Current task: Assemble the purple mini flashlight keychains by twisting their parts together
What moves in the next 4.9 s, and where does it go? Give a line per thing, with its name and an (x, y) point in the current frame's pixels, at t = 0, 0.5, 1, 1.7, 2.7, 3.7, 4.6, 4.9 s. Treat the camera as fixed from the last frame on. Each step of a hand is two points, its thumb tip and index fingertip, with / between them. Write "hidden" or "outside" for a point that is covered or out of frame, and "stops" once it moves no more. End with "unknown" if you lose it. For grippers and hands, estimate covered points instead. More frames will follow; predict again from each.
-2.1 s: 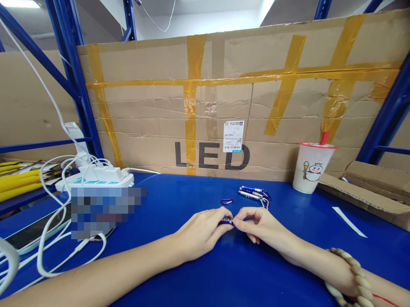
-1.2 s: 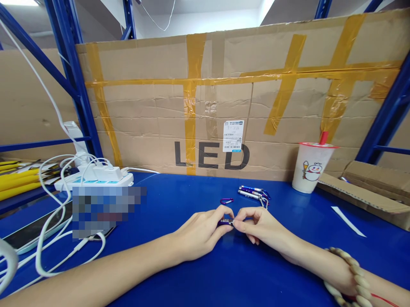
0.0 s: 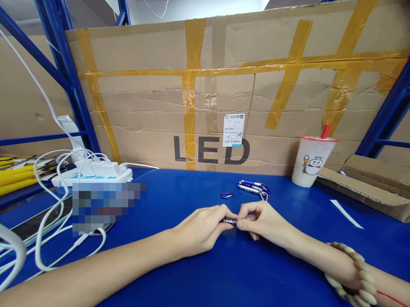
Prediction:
purple mini flashlight: (229, 221) (229, 212) (227, 216) (228, 221) (224, 210) (228, 221) (226, 219) (227, 214)
left hand: (231, 225)/(236, 223) (228, 215)/(235, 212) (229, 219)/(231, 222) (230, 225)/(231, 225) (227, 212)/(229, 210) (231, 226)/(233, 222) (230, 222)/(232, 219) (228, 217)/(231, 217)
right hand: (232, 227)/(240, 227) (232, 214)/(237, 214) (243, 215)/(238, 216) (236, 222)/(238, 226) (242, 213)/(235, 210) (238, 219)/(236, 223) (229, 221)/(236, 227) (230, 218)/(235, 224)

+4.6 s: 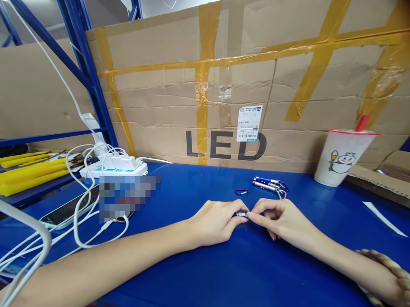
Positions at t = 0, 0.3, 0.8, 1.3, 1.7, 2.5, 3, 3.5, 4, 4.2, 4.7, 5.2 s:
purple mini flashlight: (241, 215) (242, 210) (244, 212) (242, 216) (241, 218) (240, 216) (240, 210) (238, 213) (234, 209) (233, 208) (227, 198) (229, 200)
purple carabiner clip: (241, 192) (241, 192) (241, 192) (241, 192) (241, 192) (241, 192) (241, 192) (241, 192) (241, 192) (240, 193) (247, 200) (250, 205)
left hand: (245, 218)/(247, 216) (244, 213)/(246, 213) (244, 214)/(246, 218) (246, 221)/(247, 218) (246, 223)/(245, 219) (247, 221)/(244, 218) (245, 213)/(244, 212) (247, 220)/(243, 209) (240, 212)/(232, 214) (238, 209)/(231, 213) (232, 204)/(227, 205) (233, 206)/(228, 206)
right hand: (245, 218)/(251, 223) (246, 215)/(250, 221) (249, 213)/(252, 216) (249, 218)/(254, 223) (248, 220)/(256, 227) (247, 219)/(255, 223) (246, 209)/(251, 217) (246, 209)/(247, 215) (248, 211)/(244, 191) (246, 217)/(240, 193) (252, 204)/(244, 199) (253, 205)/(251, 207)

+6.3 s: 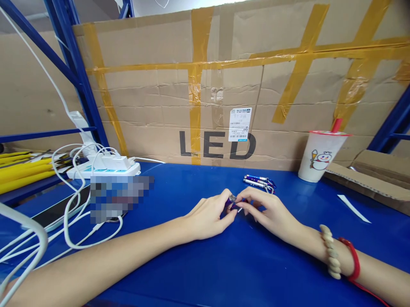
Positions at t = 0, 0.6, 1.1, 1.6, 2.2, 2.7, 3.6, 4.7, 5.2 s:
purple carabiner clip: (238, 207) (235, 209) (233, 210) (234, 206) (235, 208) (238, 208) (241, 195) (243, 200) (243, 202)
left hand: (235, 211)/(231, 208) (233, 204)/(229, 204) (232, 202)/(227, 202) (231, 202)/(228, 204) (235, 205)/(230, 208) (235, 207)/(230, 208) (235, 203)/(232, 216) (234, 201)/(227, 199) (231, 203)/(224, 199)
right hand: (240, 204)/(236, 204) (237, 215)/(231, 209) (236, 216)/(232, 212) (237, 212)/(228, 203) (236, 214)/(233, 210) (238, 210)/(236, 213) (246, 203)/(238, 194) (246, 201)/(229, 192) (237, 205)/(235, 201)

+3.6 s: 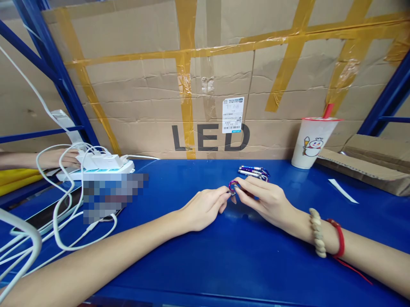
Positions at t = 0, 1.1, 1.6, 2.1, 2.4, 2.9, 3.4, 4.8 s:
purple mini flashlight: (229, 194) (220, 192) (217, 194) (239, 176) (245, 174) (243, 173) (236, 180) (225, 194)
bunch of purple flashlight keychains: (253, 172) (253, 172) (253, 172) (253, 172) (253, 172) (253, 171) (243, 179) (229, 192)
left hand: (228, 194)/(226, 207) (228, 192)/(221, 191) (225, 195)/(219, 191) (204, 184)/(200, 184) (207, 186)/(202, 185) (207, 188)/(204, 187) (210, 189)/(207, 188) unknown
right hand: (239, 193)/(231, 185) (239, 191)/(222, 184) (231, 195)/(229, 193) (247, 181)/(252, 183) (253, 178)/(258, 179) (251, 175)/(253, 165) (245, 184)/(239, 176) (237, 195)/(227, 185)

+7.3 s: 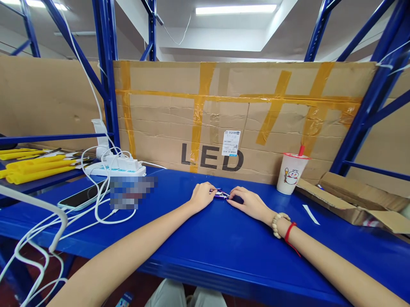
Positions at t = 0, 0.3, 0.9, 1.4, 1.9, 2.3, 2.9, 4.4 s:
bunch of purple flashlight keychains: (218, 192) (218, 192) (217, 190) (216, 191) (215, 189) (203, 184) (191, 184) (181, 185)
left hand: (216, 189)/(218, 192) (215, 190)/(215, 192) (219, 194)/(217, 189) (216, 190)/(215, 189) (213, 190)/(213, 188) (194, 187)/(197, 183) (192, 184)/(197, 179) (191, 183)/(195, 181)

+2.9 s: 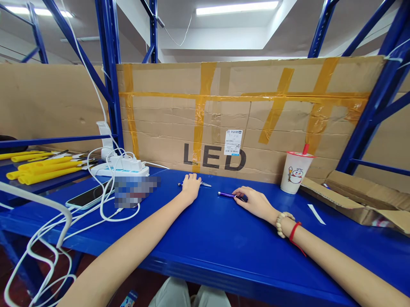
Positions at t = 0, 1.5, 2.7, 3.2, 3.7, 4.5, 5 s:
purple carabiner clip: hidden hidden (238, 198) hidden hidden (230, 194) (232, 196)
bunch of purple flashlight keychains: (193, 183) (184, 184) stops
left hand: (194, 184)/(200, 179) (193, 183)/(197, 181) (222, 195)/(220, 194) (228, 201)/(222, 198) (225, 193)/(223, 193) (225, 190)/(222, 195) (226, 191)/(225, 196)
right hand: (237, 198)/(233, 196) (236, 198)/(233, 196) (232, 199)/(233, 199) (231, 201)/(233, 203) (232, 199)/(232, 199) (230, 200)/(225, 191) (232, 198)/(225, 189)

